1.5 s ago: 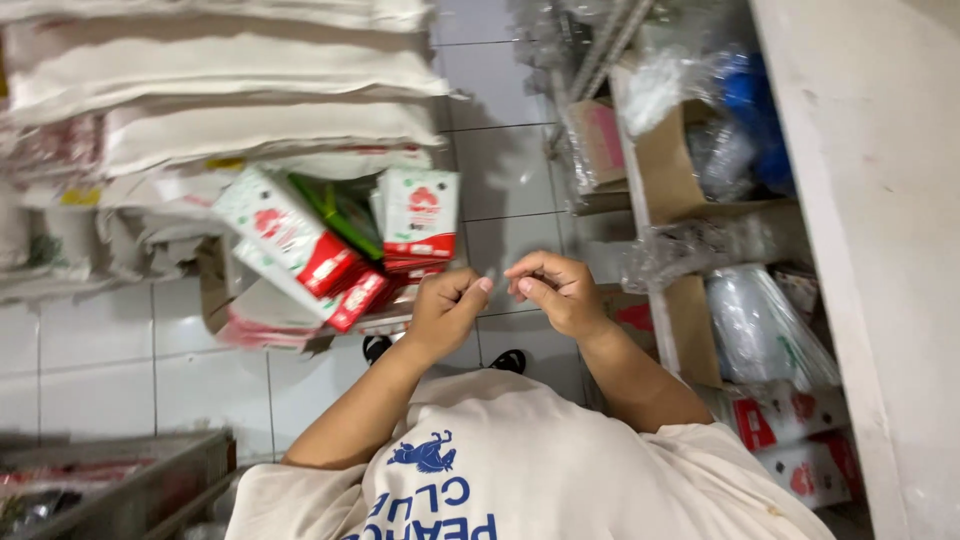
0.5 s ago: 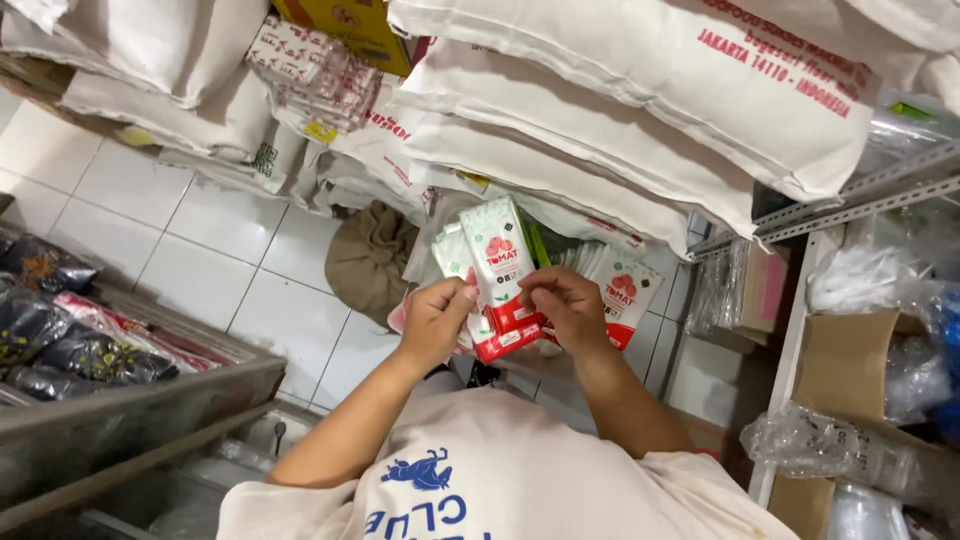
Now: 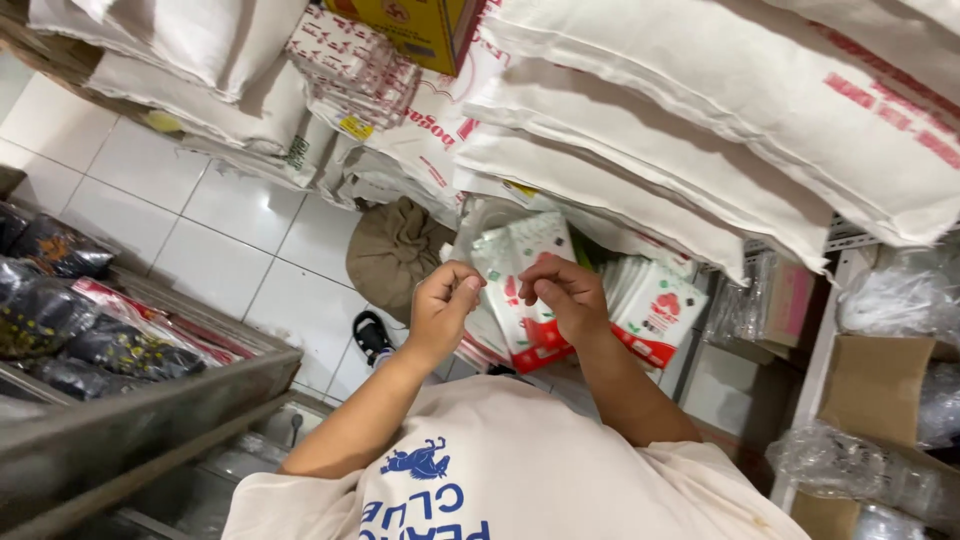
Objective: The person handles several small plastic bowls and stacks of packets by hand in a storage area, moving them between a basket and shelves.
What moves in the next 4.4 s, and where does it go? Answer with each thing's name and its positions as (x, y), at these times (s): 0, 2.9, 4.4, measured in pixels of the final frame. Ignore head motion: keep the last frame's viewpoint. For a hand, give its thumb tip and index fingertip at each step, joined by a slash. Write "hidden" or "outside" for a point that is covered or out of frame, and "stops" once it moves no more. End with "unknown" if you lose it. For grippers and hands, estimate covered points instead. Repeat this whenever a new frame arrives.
wrapped stack of clear plastic bowls: hidden outside (324, 116)
left hand: (475, 282)/(480, 288) outside (336, 89)/(362, 111)
right hand: (538, 285)/(525, 281) outside (272, 131)/(294, 89)

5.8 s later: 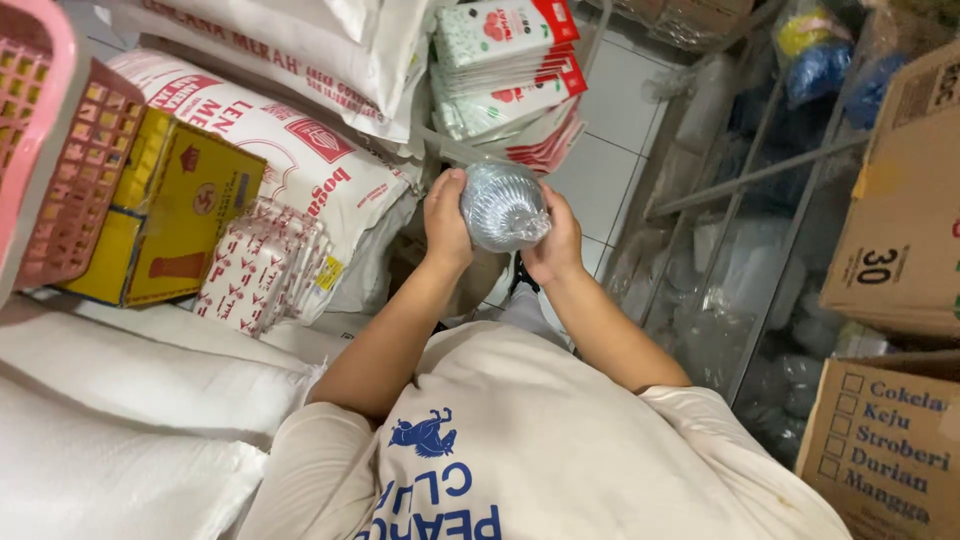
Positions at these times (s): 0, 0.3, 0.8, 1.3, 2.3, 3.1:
wrapped stack of clear plastic bowls: (502, 207) (573, 224) (634, 193) (701, 118) outside outside
left hand: (455, 171)/(470, 178) (528, 186)/(546, 201) (587, 165)/(607, 168) (646, 96)/(663, 110) outside outside
right hand: (551, 185)/(525, 174) (607, 193)/(580, 186) (656, 161)/(642, 162) (722, 90)/(712, 91) outside outside

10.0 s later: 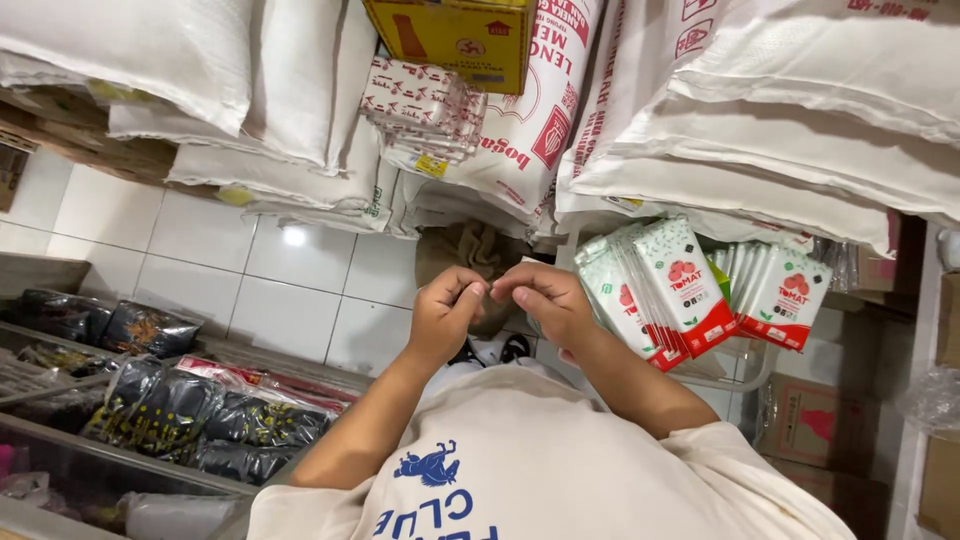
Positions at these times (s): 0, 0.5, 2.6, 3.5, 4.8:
wrapped stack of clear plastic bowls: hidden hidden outside (566, 242) (419, 201)
left hand: (478, 284)/(482, 288) (462, 243)/(467, 246) (395, 120)/(409, 134) (532, 228)/(544, 206) (425, 171)/(439, 189)
right hand: (517, 293)/(500, 289) (513, 237)/(497, 236) outside (626, 217)/(579, 194) (373, 208)/(386, 180)

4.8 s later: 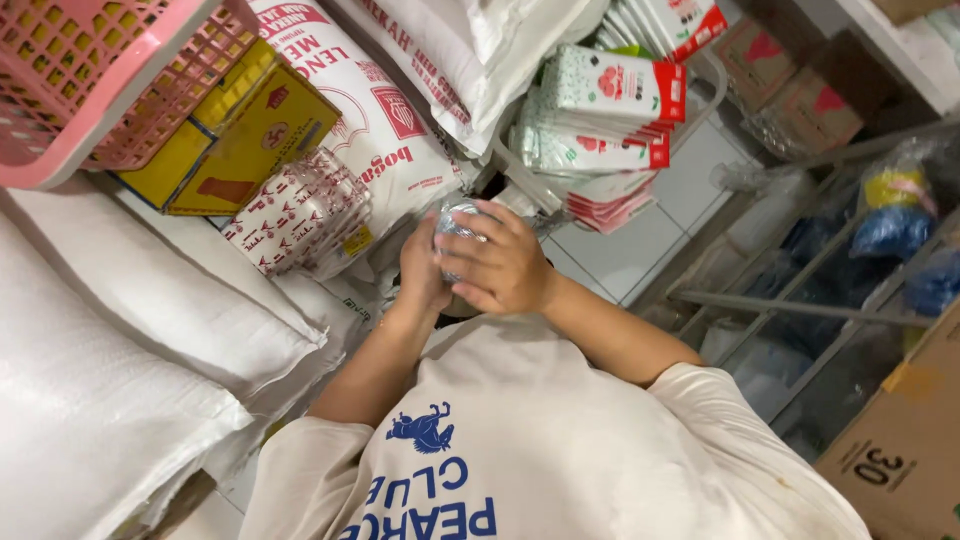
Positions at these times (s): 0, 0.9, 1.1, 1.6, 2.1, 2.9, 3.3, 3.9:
wrapped stack of clear plastic bowls: (462, 240) (559, 208) (590, 184) (608, 167) (718, 66) outside outside outside
left hand: (428, 217)/(451, 216) (497, 186)/(518, 186) (527, 173)/(551, 168) (540, 154)/(564, 154) (633, 67)/(664, 65) outside outside outside
right hand: (458, 283)/(442, 257) (569, 171)/(543, 164) (588, 152)/(566, 147) (607, 128)/(587, 128) (722, 32)/(687, 27) outside outside outside

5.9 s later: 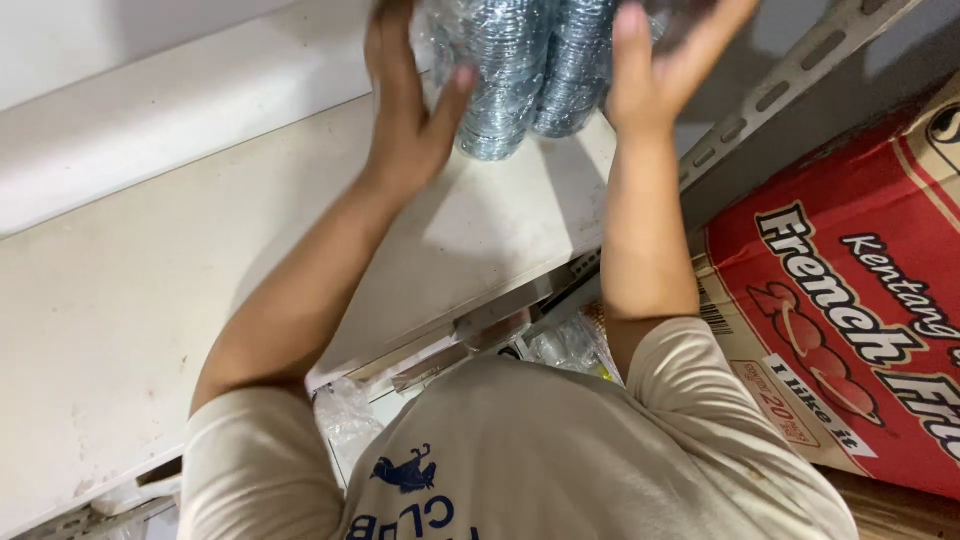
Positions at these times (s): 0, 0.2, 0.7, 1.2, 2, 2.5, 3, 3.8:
wrapped stack of clear plastic bowls: (495, 30) outside outside hidden hidden hidden hidden hidden
left hand: (468, 69)/(407, 2) (433, 202)/(407, 145) (314, 367)/(303, 352) (296, 538)/(307, 532) outside outside outside outside
right hand: (626, 20)/outside (580, 151)/(605, 64) (415, 288)/(385, 270) (332, 414)/(324, 423) outside outside outside outside

